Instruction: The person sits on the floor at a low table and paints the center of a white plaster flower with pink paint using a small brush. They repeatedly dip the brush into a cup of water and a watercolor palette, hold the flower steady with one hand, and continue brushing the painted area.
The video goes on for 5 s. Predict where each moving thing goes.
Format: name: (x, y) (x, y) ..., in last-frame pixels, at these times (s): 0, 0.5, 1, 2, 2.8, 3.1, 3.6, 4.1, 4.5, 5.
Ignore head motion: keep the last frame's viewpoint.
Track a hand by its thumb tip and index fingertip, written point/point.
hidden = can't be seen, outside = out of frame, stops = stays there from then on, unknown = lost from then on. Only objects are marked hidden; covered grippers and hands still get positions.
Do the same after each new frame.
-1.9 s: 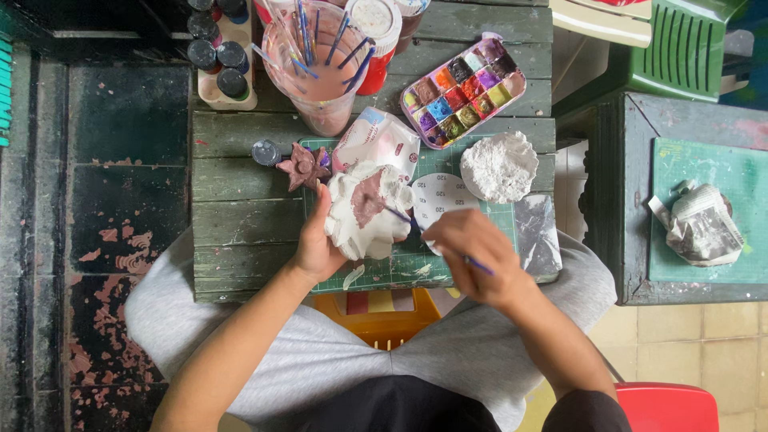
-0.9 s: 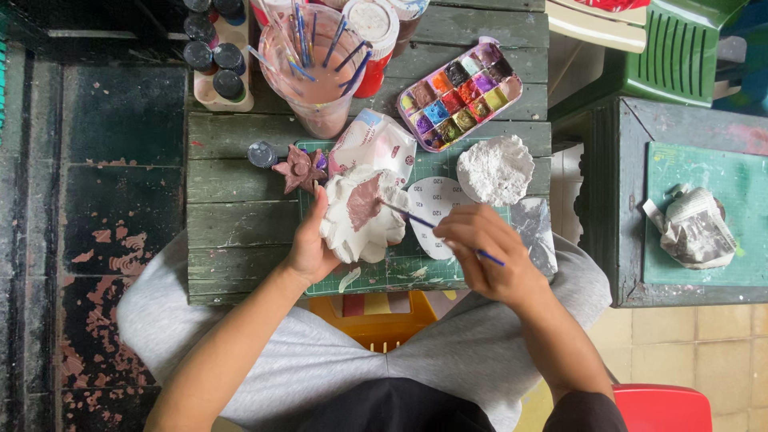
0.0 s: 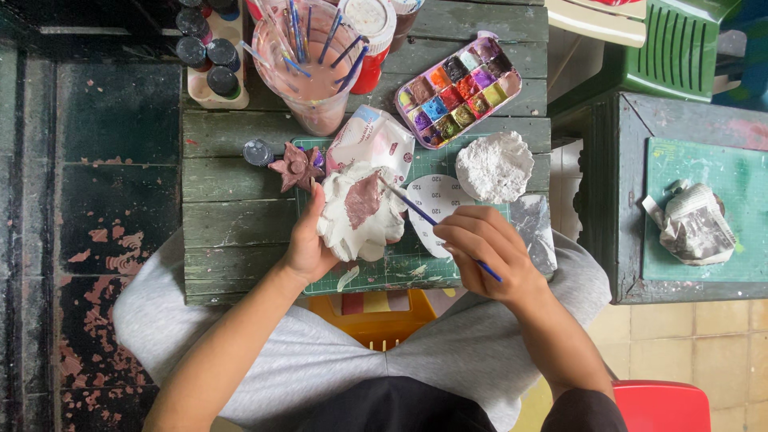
white plaster flower with pink center: (361, 211) (360, 210) (360, 214) (366, 236) (369, 244) (367, 234) stops
blue-handled paintbrush: (440, 229) (423, 236) (479, 208) (482, 184) (489, 197) (496, 197) (479, 222) (471, 233) (463, 260) (463, 249)
left hand: (314, 185)/(362, 174) (310, 184)/(360, 173) (308, 183)/(360, 177) (315, 192)/(379, 200) (321, 200)/(381, 207) (316, 188)/(379, 195) (319, 187)/(388, 200) (319, 190)/(379, 198) (321, 189)/(377, 195) (322, 186)/(377, 190)
right hand: (444, 239)/(436, 228) (435, 247)/(426, 231) (486, 212)/(476, 206) (497, 172)/(486, 175) (496, 188)/(494, 187) (514, 189)/(506, 188) (482, 213)/(498, 217) (457, 236)/(471, 243) (460, 247)/(465, 243) (459, 244)/(463, 239)

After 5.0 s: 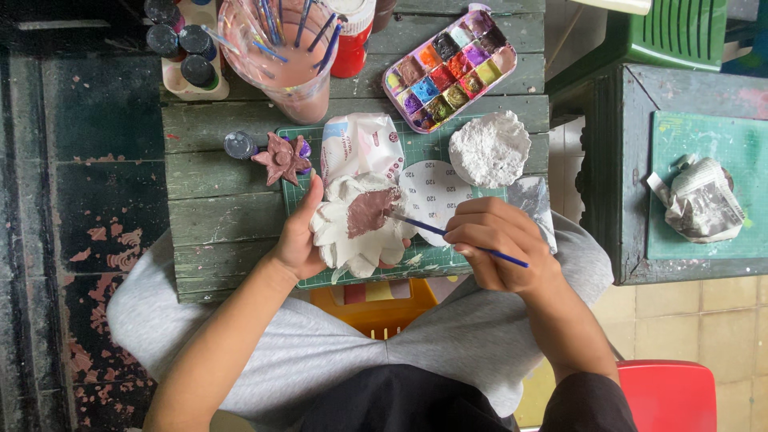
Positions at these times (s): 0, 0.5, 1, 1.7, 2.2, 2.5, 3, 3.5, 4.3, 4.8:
blue-handled paintbrush: (456, 238) (456, 237) (484, 93) (441, 81) (431, 79) (429, 71) (501, 46) (494, 231) (478, 217) (462, 242)
left hand: (312, 177)/(370, 179) (316, 179)/(368, 179) (318, 174)/(380, 182) (319, 176)/(382, 186) (321, 176)/(380, 184) (321, 176)/(380, 183) (321, 175)/(381, 179) (318, 176)/(373, 177) (323, 180)/(373, 178) (325, 184)/(377, 186)
right hand: (452, 232)/(455, 228) (452, 236)/(455, 230) (491, 85)/(490, 87) (437, 77)/(441, 74) (427, 78)/(438, 73) (418, 67)/(430, 71) (524, 15)/(501, 43) (517, 220)/(506, 218) (480, 213)/(479, 212) (456, 236)/(457, 233)

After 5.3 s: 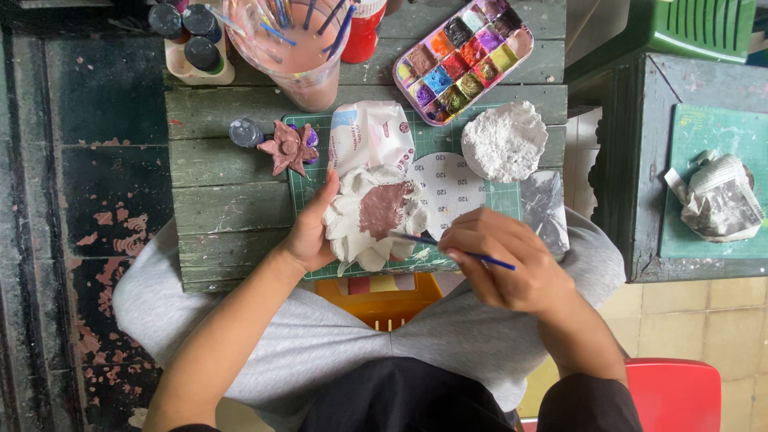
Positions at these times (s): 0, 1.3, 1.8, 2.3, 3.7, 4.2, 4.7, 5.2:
blue-handled paintbrush: (451, 250) (476, 247) (450, 257) (469, 227) (471, 250) (464, 208) (472, 200) (483, 219)
right hand: (454, 246)/(457, 238) (465, 247)/(468, 241) (454, 254)/(456, 245) (463, 232)/(466, 227) (461, 244)/(463, 245) (467, 197)/(468, 204) (478, 187)/(476, 190) (478, 196)/(483, 203)

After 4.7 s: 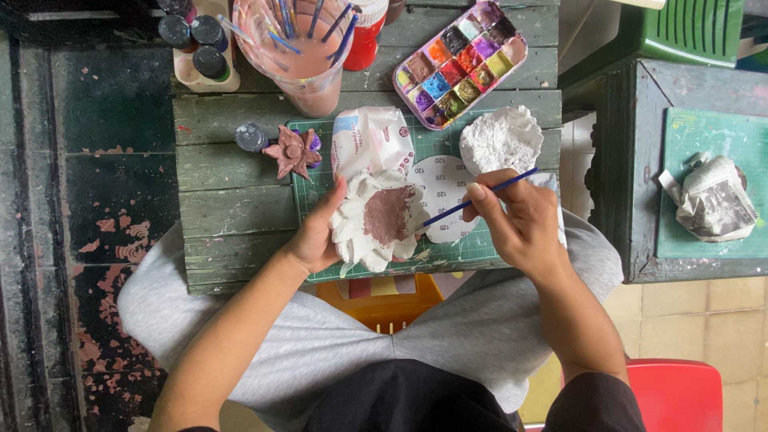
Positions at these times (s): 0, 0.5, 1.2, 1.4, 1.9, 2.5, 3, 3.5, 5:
white plaster flower with pink center: (379, 221) (379, 218) (379, 220) (380, 220) (380, 219) (380, 219) (379, 219) (376, 220) (362, 240)
blue-handled paintbrush: (472, 202) (482, 218) (466, 206) (457, 218) (463, 215) (466, 218) (455, 230) (504, 115) (304, 31)
left hand: (338, 179)/(386, 178) (339, 179)/(386, 179) (341, 183)/(386, 179) (342, 182)/(386, 179) (342, 182)/(388, 181) (342, 181)/(387, 180) (342, 180)/(388, 180) (344, 189)/(382, 187) (342, 210)/(377, 201)
right hand: (477, 189)/(474, 192) (477, 196)/(482, 203) (460, 195)/(470, 202) (457, 199)/(470, 205) (455, 206)/(466, 211) (452, 213)/(471, 218) (449, 227)/(459, 227) (513, 117)/(512, 114) (286, 42)/(309, 39)

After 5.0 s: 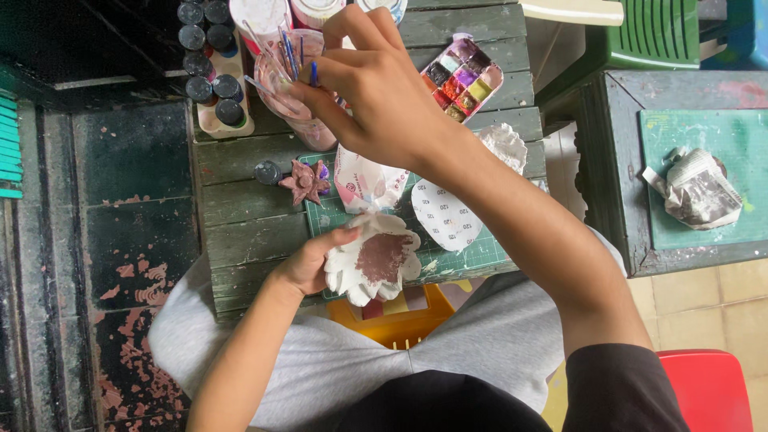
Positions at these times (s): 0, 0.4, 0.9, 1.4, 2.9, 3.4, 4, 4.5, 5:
white plaster flower with pink center: (373, 257) (370, 253) (368, 236) (373, 241) (377, 238) stops
blue-handled paintbrush: (313, 78) (329, 52) (423, 24) (453, 98) (469, 76) (487, 67) (468, 234) (469, 226) (466, 234)
left hand: (353, 230)/(384, 220) (360, 226)/(372, 208) (351, 217)/(366, 188) (355, 224)/(372, 195) (364, 217)/(377, 195) (363, 215)/(376, 194) (371, 223)/(378, 196) (367, 215)/(380, 193) (367, 215)/(379, 194)
right hand: (299, 89)/(317, 84) (314, 69)/(328, 72) outside/(499, 0) (456, 93)/(457, 92) (471, 59)/(469, 70) (494, 52)/(487, 59) (450, 231)/(462, 228) (453, 227)/(469, 231) (451, 227)/(462, 227)

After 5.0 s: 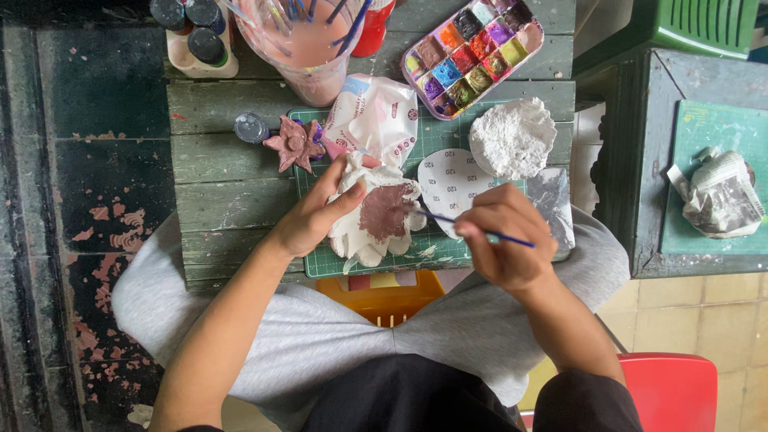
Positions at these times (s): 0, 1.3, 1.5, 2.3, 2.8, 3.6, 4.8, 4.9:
blue-handled paintbrush: (472, 227) (445, 270) (434, 278) (456, 46) (598, 162) (472, 273) (471, 232) (469, 231)
left hand: (362, 189)/(378, 165) (363, 188)/(377, 166) (362, 188)/(376, 166) (366, 182)/(365, 149) (368, 184)/(381, 161) (362, 191)/(373, 165) stops
right hand: (456, 217)/(468, 218) (423, 280)/(438, 263) (421, 285)/(437, 267) (448, 50)/(449, 52) (618, 146)/(585, 137) (446, 267)/(461, 261) (455, 223)/(463, 222) (461, 221)/(467, 221)

